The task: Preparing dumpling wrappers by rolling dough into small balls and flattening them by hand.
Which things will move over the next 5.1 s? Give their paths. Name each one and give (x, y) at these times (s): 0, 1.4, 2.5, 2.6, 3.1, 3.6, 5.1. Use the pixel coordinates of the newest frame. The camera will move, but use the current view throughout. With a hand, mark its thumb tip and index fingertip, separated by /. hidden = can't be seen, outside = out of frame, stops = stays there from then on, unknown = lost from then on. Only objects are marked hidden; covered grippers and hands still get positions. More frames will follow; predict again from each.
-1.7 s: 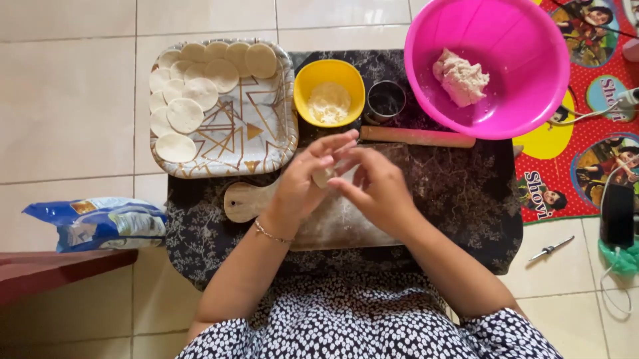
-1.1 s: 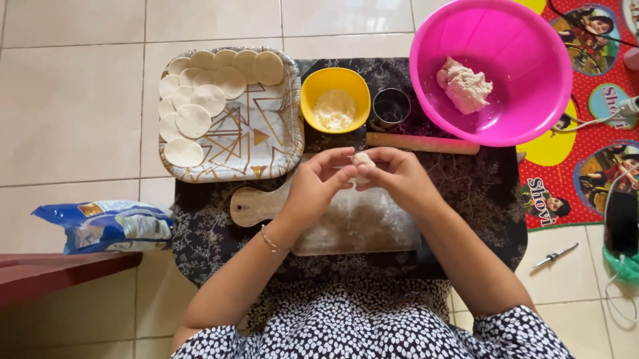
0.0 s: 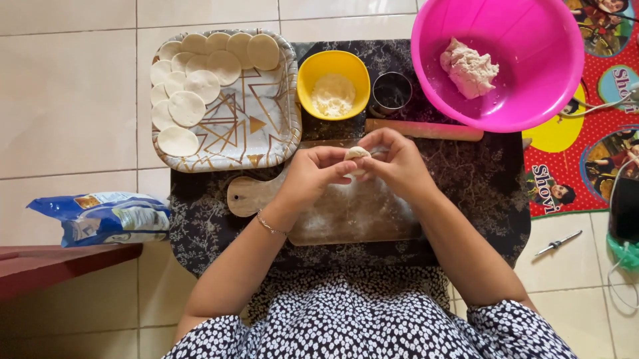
small white dough ball: (356, 158) (345, 161) (353, 157) (351, 159) (346, 166) (339, 161) (359, 155)
left hand: (357, 163)/(355, 150) (346, 157)/(349, 153) (347, 151)/(346, 139) (348, 155)/(347, 142) (348, 152)/(354, 156) (343, 155)/(343, 160) (328, 142)/(365, 145)
right hand: (356, 160)/(358, 141) (371, 144)/(364, 147) (352, 154)/(351, 152) (347, 157)/(344, 151) (337, 178)/(338, 142) (345, 171)/(348, 134) (346, 157)/(354, 136)

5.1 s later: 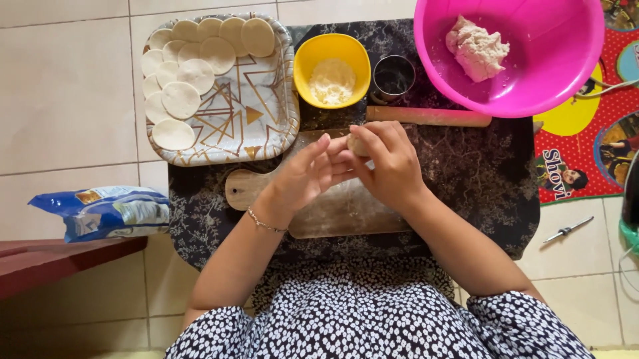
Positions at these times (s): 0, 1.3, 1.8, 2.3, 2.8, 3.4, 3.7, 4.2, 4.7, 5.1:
small white dough ball: (358, 146) (393, 143) (387, 132) (394, 131) (401, 129) (399, 131) (398, 131) (396, 133) (392, 145) (387, 143)
left hand: (325, 133)/(365, 135) (320, 127)/(345, 129) stops
right hand: (344, 149)/(352, 126) (383, 123)/(374, 121) (393, 112)/(369, 118) (375, 130)/(380, 124) (383, 121)/(382, 124) (410, 109)/(397, 151) (429, 103)/(407, 150) (401, 111)/(382, 117) (389, 116)/(374, 128) (380, 122)/(376, 128)

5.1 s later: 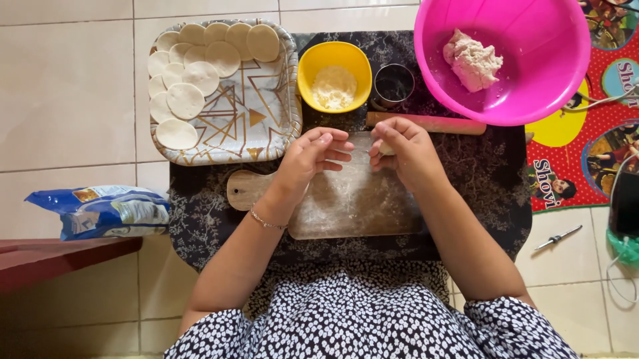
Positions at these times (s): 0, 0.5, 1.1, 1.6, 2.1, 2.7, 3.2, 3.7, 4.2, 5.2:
small white dough ball: (386, 148) (375, 155) (343, 156) (319, 158) (317, 150) (299, 169) (324, 143) (313, 144) (302, 145) (296, 152)
left hand: (328, 133)/(345, 134) (329, 132)/(346, 133) (329, 134)/(346, 134) (314, 123)/(338, 139) (306, 136)/(323, 142) (282, 118)/(321, 131) (318, 138)/(322, 124) (267, 114)/(285, 152) (303, 122)/(311, 123) (294, 119)/(312, 124)
right hand: (380, 127)/(376, 133) (365, 152)/(357, 147) (421, 117)/(402, 164) (349, 186)/(335, 134) (374, 163)/(356, 130) (371, 156)/(353, 133) (371, 154)/(354, 132) (371, 151)/(353, 135) (371, 151)/(353, 134) (355, 153)/(353, 133)

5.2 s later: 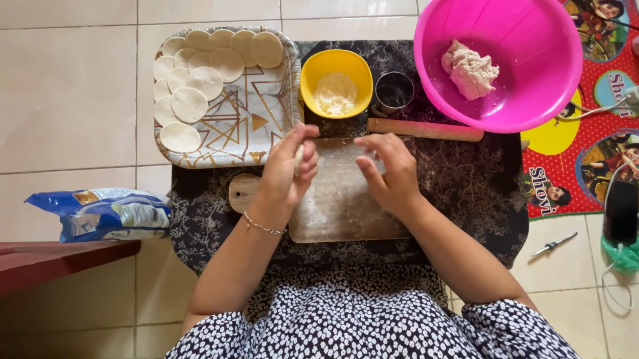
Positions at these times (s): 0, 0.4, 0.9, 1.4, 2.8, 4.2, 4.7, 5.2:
small white dough ball: (299, 158) (353, 155) (413, 153) (409, 154) hidden (416, 167) (421, 168) (427, 169)
left hand: (297, 125)/(315, 130) (292, 122)/(315, 150) (360, 166)/(366, 142) (313, 151)/(307, 124) (298, 158)/(312, 149) stops
right hand: (357, 158)/(355, 139) (359, 162)/(357, 144) (427, 131)/(406, 130) (412, 137)/(401, 143) (443, 138)/(422, 171) (423, 147)/(407, 150) (446, 137)/(428, 172) (440, 138)/(425, 163)

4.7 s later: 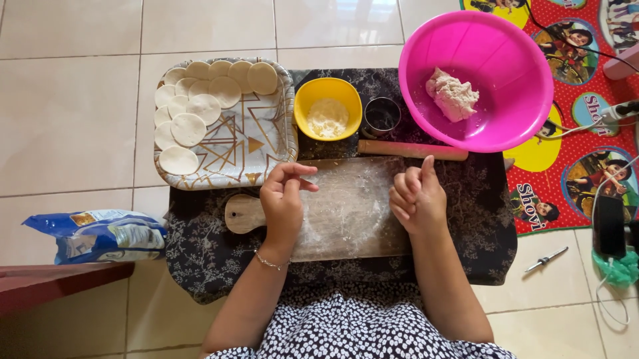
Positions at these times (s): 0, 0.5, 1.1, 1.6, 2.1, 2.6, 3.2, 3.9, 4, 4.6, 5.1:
small white dough ball: (410, 187) (416, 188) (397, 183) (402, 186) (408, 189) (410, 192) (412, 195) (403, 179) (415, 178) (402, 178) (417, 188)
right hand: (432, 157)/(416, 191) (426, 158)/(413, 182) (405, 171)/(390, 169) (436, 158)/(424, 192) (410, 167)/(399, 182) (425, 162)/(413, 202) (417, 162)/(409, 184) (414, 170)/(398, 162) (428, 161)/(408, 163) (414, 168)/(393, 165) (428, 162)/(414, 183)

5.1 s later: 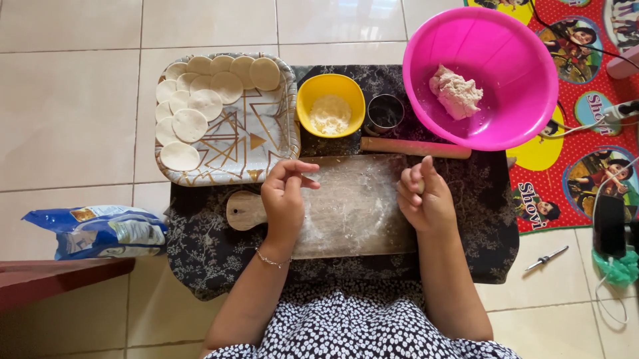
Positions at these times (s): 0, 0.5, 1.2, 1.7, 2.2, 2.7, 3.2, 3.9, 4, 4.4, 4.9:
small white dough ball: (419, 185) (413, 176) (417, 181) (420, 185) (403, 179) (411, 179) (418, 180) (415, 179) (417, 185) (419, 185) hidden
right hand: (431, 159)/(417, 180) (427, 159)/(407, 163) (439, 154)/(429, 190) (429, 158)/(417, 177) (415, 169)/(394, 161) (444, 156)/(433, 192) (437, 157)/(409, 164) (428, 161)/(404, 164) (433, 156)/(410, 174) (437, 154)/(419, 186) (436, 158)/(424, 192)

